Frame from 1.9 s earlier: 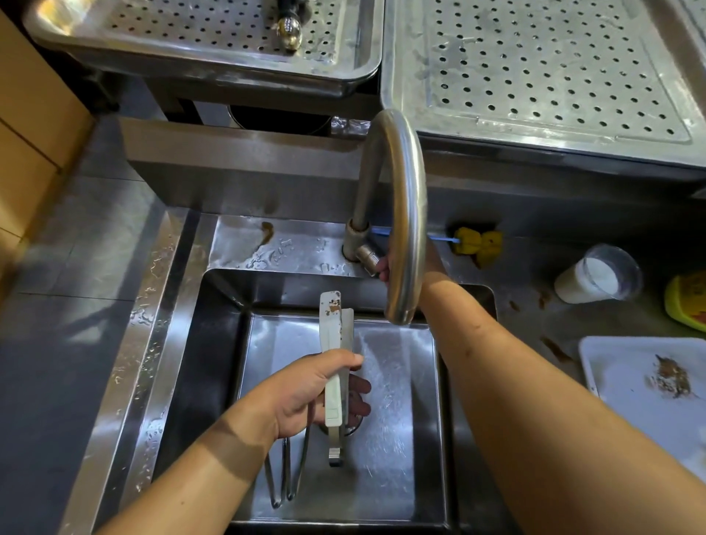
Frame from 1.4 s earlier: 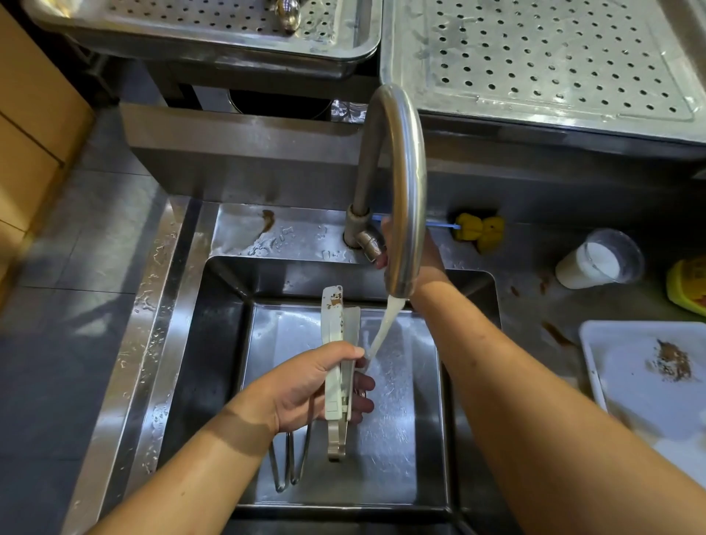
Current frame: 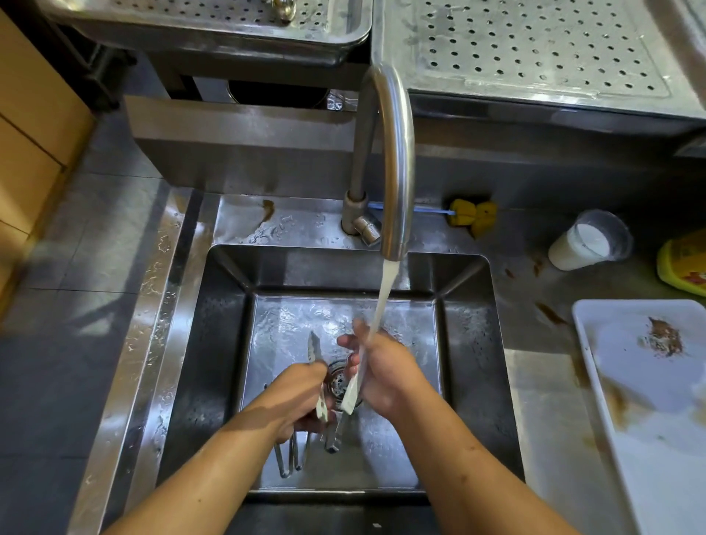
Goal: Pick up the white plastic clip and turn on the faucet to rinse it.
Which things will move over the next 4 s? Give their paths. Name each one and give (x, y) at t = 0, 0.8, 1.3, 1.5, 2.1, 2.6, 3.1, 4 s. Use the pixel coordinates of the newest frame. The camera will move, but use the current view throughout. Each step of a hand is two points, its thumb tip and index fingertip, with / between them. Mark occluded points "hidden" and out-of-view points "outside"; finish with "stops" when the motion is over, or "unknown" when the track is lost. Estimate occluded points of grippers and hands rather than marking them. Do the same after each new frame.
white plastic tongs: (334, 397) (341, 394) (382, 392) (394, 398) (374, 404) (380, 404) (384, 372) (364, 379)
left hand: (331, 370)/(341, 388) (340, 361)/(344, 382) (387, 352)/(374, 358) (392, 340)/(386, 363) (376, 344)/(375, 362) (376, 357)/(374, 364) (362, 351)/(364, 359) (363, 346)/(369, 355)
right hand: (358, 320)/(347, 333) (344, 360)/(342, 363) (385, 394)/(373, 399) (400, 403)/(391, 408) (369, 433)/(365, 424) (386, 421)/(376, 420) (393, 369)/(373, 383) (365, 391)/(358, 403)

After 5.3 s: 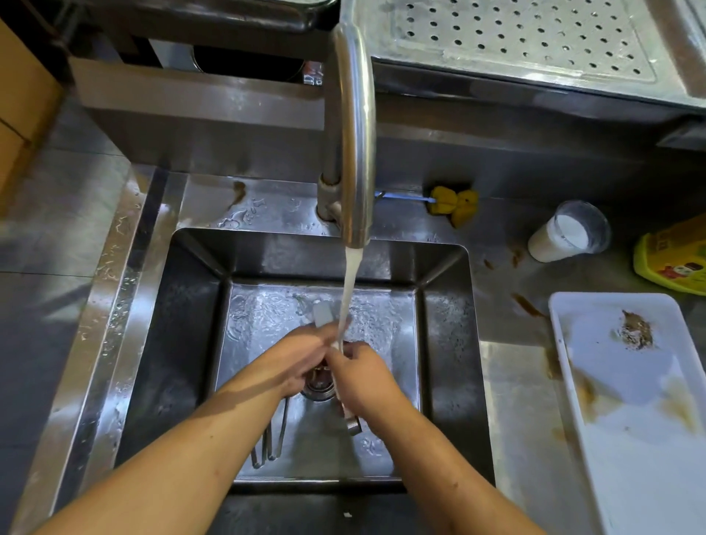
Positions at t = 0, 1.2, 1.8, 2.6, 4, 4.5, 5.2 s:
white plastic tongs: (334, 359) (329, 330) (329, 323) (339, 330) (345, 338) (338, 339) (336, 319)
metal tongs: (278, 428) (278, 428) (280, 390) (320, 354) (321, 372) (323, 407) hidden
metal tongs: (259, 450) (259, 450) (259, 450) (250, 414) (320, 362) (316, 376) hidden
left hand: (348, 316)/(354, 335) (280, 402)/(279, 401) (289, 389)/(291, 396) (279, 364)/(267, 379) (326, 349)/(324, 359) (344, 335)/(348, 338) (347, 284)/(350, 294)
right hand: (330, 347)/(332, 360) (307, 329)/(329, 329) (308, 319)/(327, 333) (312, 323)/(329, 331) (316, 341)/(311, 344) (312, 347)/(308, 336) (318, 355)/(338, 316)

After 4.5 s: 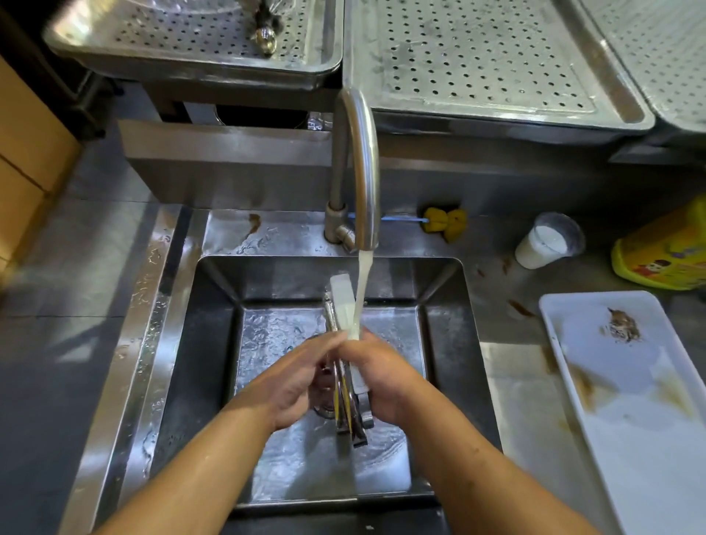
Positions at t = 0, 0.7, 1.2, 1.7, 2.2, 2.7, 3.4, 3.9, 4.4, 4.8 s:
white plastic tongs: (352, 342) (349, 325) (362, 318) (338, 327) (341, 344) (342, 343) (330, 343) (341, 348) (350, 340) (349, 350)
metal tongs: (349, 381) hidden hidden hidden hidden hidden hidden hidden hidden (358, 361)
left hand: (357, 335)/(360, 342) (355, 295)/(358, 304) (382, 324)/(367, 318) (362, 332)/(347, 328) (350, 320)/(357, 329) (333, 296)/(343, 304) (329, 307)/(351, 323) (341, 319)/(353, 329) (347, 299)/(352, 315) (354, 310)/(362, 323)
right hand: (329, 349)/(324, 342) (335, 355)/(350, 321) (345, 363)/(347, 346) (318, 378)/(320, 365) (344, 363)/(352, 337) (351, 377)/(353, 338) (339, 340)/(340, 330) (336, 336)/(328, 336) (351, 329)/(344, 344) (336, 365)/(336, 360)

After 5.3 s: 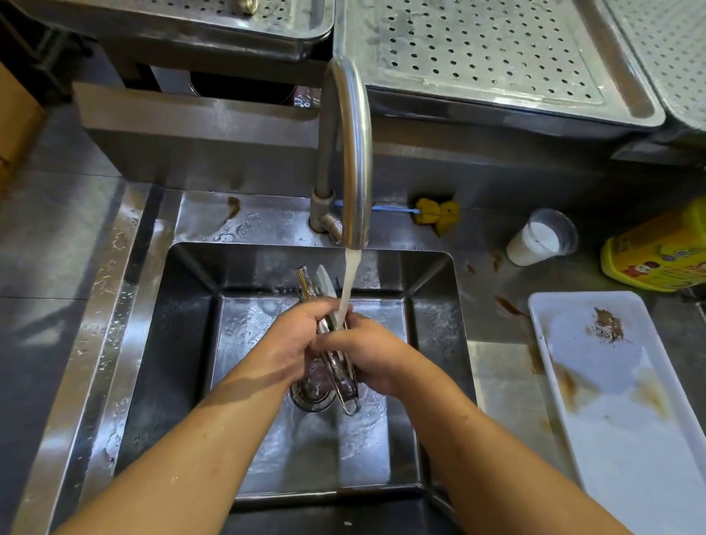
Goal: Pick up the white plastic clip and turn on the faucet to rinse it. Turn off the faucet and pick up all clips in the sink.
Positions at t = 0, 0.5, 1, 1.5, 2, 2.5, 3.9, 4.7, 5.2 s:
white plastic tongs: (333, 325) (317, 307) (340, 329) (324, 324) (311, 319) (302, 331) (320, 318) (306, 308) (333, 349)
metal tongs: (334, 353) hidden hidden hidden hidden (296, 317) hidden (300, 299) (323, 343)
metal tongs: (340, 370) hidden hidden hidden hidden hidden hidden hidden (322, 365)
left hand: (341, 304)/(351, 312) (332, 284)/(338, 290) (363, 302)/(346, 295) (348, 305)/(328, 307) (341, 300)/(351, 310) (307, 296)/(320, 303) (350, 311)/(343, 323) (325, 282)/(341, 293) (350, 310)/(339, 314)
right hand: (313, 346)/(319, 332) (312, 344)/(319, 319) (328, 365)/(326, 341) (310, 357)/(313, 357) (316, 342)/(326, 309) (320, 330)/(329, 313) (320, 361)/(332, 327) (320, 346)/(321, 303) (341, 209)/(325, 216)

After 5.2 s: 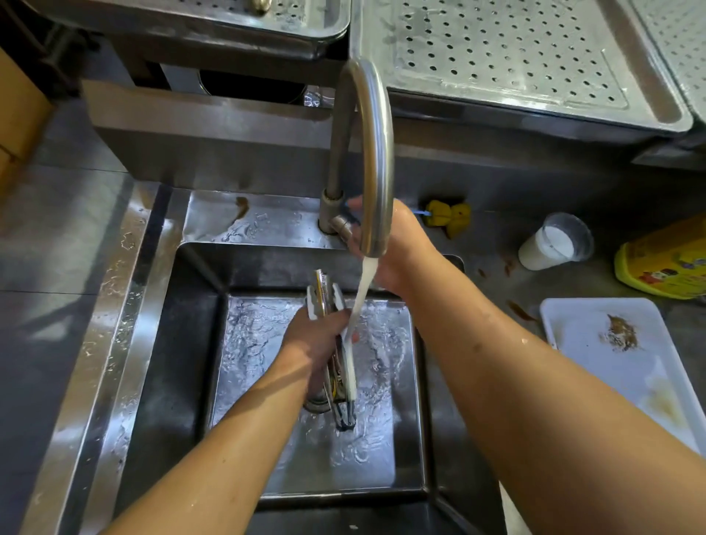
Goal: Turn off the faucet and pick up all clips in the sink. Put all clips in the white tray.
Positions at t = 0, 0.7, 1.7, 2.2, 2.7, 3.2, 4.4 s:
white plastic tongs: (342, 353) (358, 360) (334, 344) (378, 424) (379, 420) (311, 409) (450, 427)
metal tongs: (332, 347) (351, 380) (339, 432) hidden hidden hidden (458, 443)
metal tongs: (331, 370) (357, 421) hidden hidden hidden hidden (450, 394)
white plastic tray: (631, 392) (631, 392) (631, 392) (631, 392) (631, 392) (631, 392) (623, 434)
left hand: (360, 314)/(348, 317) (380, 338)/(367, 343) (377, 350)/(371, 349) (412, 398)/(423, 423) (414, 394)/(416, 420) (358, 396)/(351, 414) (467, 402)/(458, 401)
right hand: (354, 212)/(338, 220) (335, 412)/(329, 392) (330, 470)/(360, 360) (398, 478)/(400, 431) (384, 488)/(380, 424) (327, 474)/(342, 395) (533, 486)/(562, 434)

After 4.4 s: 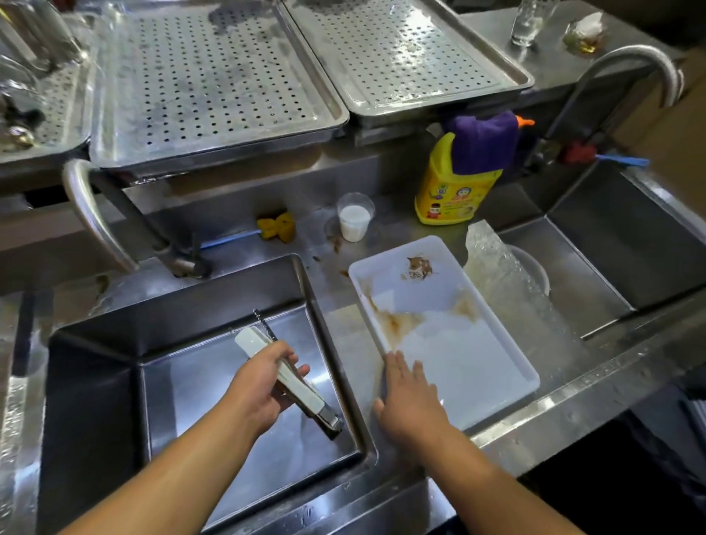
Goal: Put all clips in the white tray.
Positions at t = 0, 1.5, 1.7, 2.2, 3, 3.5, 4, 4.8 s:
white plastic tongs: (289, 377) (394, 346) (396, 348) (393, 341) (415, 352) (409, 350) stops
metal tongs: (298, 386) (378, 336) (380, 337) (380, 329) (400, 341) (437, 341) (409, 300) (398, 299)
metal tongs: (281, 353) (388, 339) (392, 343) (387, 341) (380, 337) (364, 305) (352, 323) (348, 315)
white plastic tray: (441, 331) (399, 349) stops
left hand: (293, 353)/(293, 356) (384, 328)/(369, 326) (379, 327)/(358, 325) (384, 342)/(378, 312) (386, 341)/(378, 331) (372, 319)/(359, 311) (355, 348)/(345, 326) (369, 350)/(351, 330)
right hand: (376, 395)/(392, 349) (403, 345)/(405, 346) (411, 347)/(414, 335) (395, 363)/(405, 351) (418, 384)/(429, 394) (446, 355)/(446, 373) (410, 315)/(428, 311) (401, 329)/(432, 305)

